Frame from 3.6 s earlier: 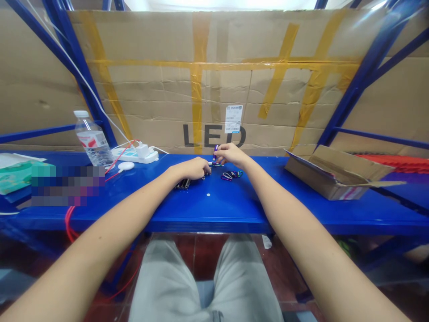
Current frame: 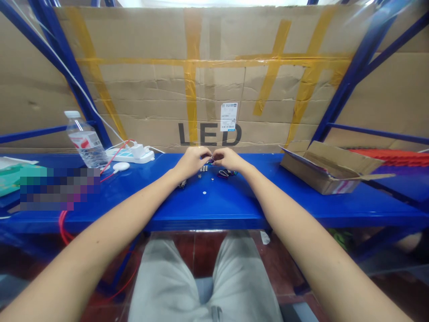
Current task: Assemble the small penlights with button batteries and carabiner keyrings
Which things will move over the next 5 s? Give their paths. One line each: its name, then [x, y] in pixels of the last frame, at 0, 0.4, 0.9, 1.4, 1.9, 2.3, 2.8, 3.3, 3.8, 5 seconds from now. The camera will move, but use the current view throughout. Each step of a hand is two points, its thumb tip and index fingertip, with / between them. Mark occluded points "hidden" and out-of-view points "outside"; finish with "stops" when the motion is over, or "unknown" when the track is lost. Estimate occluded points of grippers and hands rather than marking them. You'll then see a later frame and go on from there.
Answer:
purple penlight: [212, 158] [212, 158] [216, 158] [212, 159] [206, 154] [198, 152] [198, 149] [206, 155] [209, 155] [209, 158]
purple penlight end cap: [200, 176] [200, 176] [200, 176] [200, 176] [200, 176] [200, 176] [208, 155] [210, 155] [212, 155] [212, 158]
button battery: [212, 179] [212, 179] [213, 178] [211, 158] hidden hidden hidden hidden hidden hidden
left hand: [210, 157]/[212, 158] [209, 156]/[212, 158] [211, 179]/[216, 181] [210, 158]/[212, 159] [210, 159]/[209, 155] [199, 148]/[199, 147] [202, 150]/[203, 147] [209, 157]/[211, 155] [208, 152]/[210, 158] [209, 158]/[209, 160]
right hand: [214, 164]/[211, 161] [214, 164]/[212, 161] [219, 163]/[216, 161] [215, 165]/[212, 162] [208, 164]/[209, 162] [205, 169]/[203, 168] [209, 156]/[208, 156] [211, 155]/[211, 155] [213, 155]/[213, 159] [211, 159]/[217, 164]

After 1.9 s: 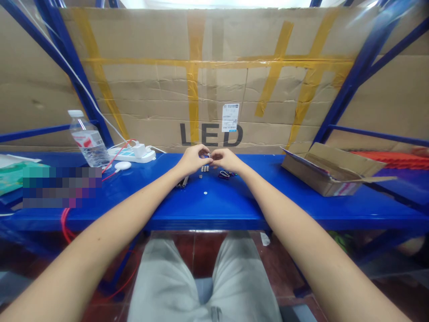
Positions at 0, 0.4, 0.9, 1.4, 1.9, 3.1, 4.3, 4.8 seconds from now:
purple penlight: [208, 155] [200, 152] [199, 149] [207, 155] [210, 155] [210, 159] stops
purple penlight end cap: [200, 177] [200, 177] [210, 155] [211, 155] [213, 155] [213, 159] stops
left hand: [211, 160]/[210, 155] [201, 149]/[201, 147] [203, 150]/[204, 147] [210, 158]/[212, 156] [209, 152]/[211, 158] [210, 158]/[210, 160] [212, 158]/[211, 160] [211, 156]/[213, 158]
right hand: [209, 164]/[210, 162] [206, 169]/[204, 169] [211, 156]/[210, 157] [213, 155]/[213, 156] [214, 155]/[215, 160] [212, 160]/[218, 164] stops

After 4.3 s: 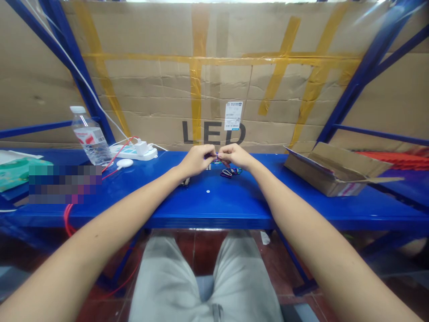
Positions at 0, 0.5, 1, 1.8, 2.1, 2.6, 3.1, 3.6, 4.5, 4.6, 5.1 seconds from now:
purple penlight: [215, 156] [215, 156] [216, 154] [216, 154] [204, 149] [204, 148] [214, 154] [211, 151] stops
carabiner keyring: hidden hidden hidden [226, 173] [226, 174] [216, 176] [220, 159] stops
left hand: [215, 156]/[214, 158] [214, 154]/[216, 156] [217, 157]/[219, 155] [216, 155]/[219, 157] [207, 149]/[209, 146] [207, 149]/[208, 148] [216, 159]/[219, 153] [215, 154]/[215, 154] [214, 153]/[212, 154] [214, 153]/[212, 154] [210, 149]/[211, 149]
right hand: [216, 157]/[223, 160] [217, 158]/[224, 162] [218, 156]/[224, 160] [219, 154]/[223, 157] [223, 172]/[228, 172] [218, 181]/[218, 178] [219, 155]/[223, 159] [217, 153]/[217, 156] [215, 152]/[222, 151] stops

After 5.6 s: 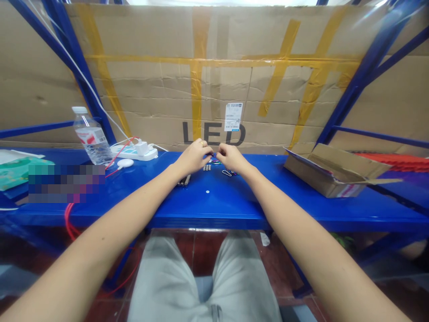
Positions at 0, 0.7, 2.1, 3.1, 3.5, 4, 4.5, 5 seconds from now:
left hand: [211, 156]/[214, 155] [213, 154]/[216, 140] [192, 129]/[212, 137] stops
right hand: [218, 155]/[222, 156] [209, 153]/[211, 160] [210, 159]/[209, 163] [210, 160]/[209, 164] [209, 160]/[208, 164] [209, 160]/[211, 164] stops

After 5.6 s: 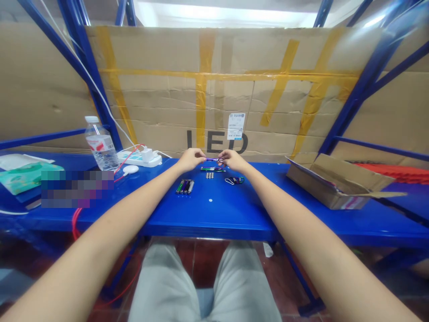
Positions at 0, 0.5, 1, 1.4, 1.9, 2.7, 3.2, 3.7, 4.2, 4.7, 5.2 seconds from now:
silver penlight: [190, 187] [190, 187] [190, 187] [190, 187] [190, 187] [191, 185] [196, 185] [199, 181] [224, 161] stops
left hand: [207, 158]/[205, 159] [204, 163]/[204, 163] [202, 165]/[207, 165] [198, 165]/[206, 165] [192, 172]/[196, 171] [195, 179]/[199, 179] [195, 177]/[200, 177] [197, 177]/[202, 176] [212, 168]/[213, 168] [203, 174]/[212, 176] [205, 175]/[213, 178]
right hand: [221, 162]/[217, 158] [222, 164]/[217, 165] [228, 166]/[218, 166] [228, 166]/[218, 166] [231, 159]/[223, 158] [202, 187]/[189, 191] [202, 184]/[196, 189] [201, 189]/[197, 184] [221, 166]/[225, 164] [224, 168]/[223, 167] [225, 166]/[224, 165]

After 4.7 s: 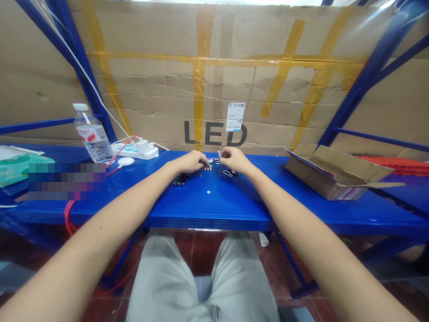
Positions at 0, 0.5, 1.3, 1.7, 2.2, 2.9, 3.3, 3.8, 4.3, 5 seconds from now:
silver penlight: [220, 156] [221, 154] [219, 159] [218, 163] [216, 159] [218, 155] [218, 156] [220, 155] [218, 166] [218, 165]
button battery: hidden hidden [208, 173] [208, 174] [215, 158] [216, 154] hidden hidden hidden hidden
left hand: [201, 166]/[210, 168] [203, 168]/[211, 171] [206, 174]/[208, 175] [207, 176]/[207, 176] [214, 158]/[216, 159] [213, 154]/[217, 155] [214, 158]/[219, 159] [211, 158]/[217, 155] [209, 174]/[211, 175] [210, 177]/[212, 177]
right hand: [222, 160]/[222, 159] [224, 159]/[223, 158] [222, 166]/[219, 162] [221, 169]/[219, 166] [220, 165]/[216, 162] [221, 159]/[218, 157] [221, 160]/[218, 158] [219, 162]/[220, 157] [221, 171]/[217, 169] [221, 171]/[217, 168]

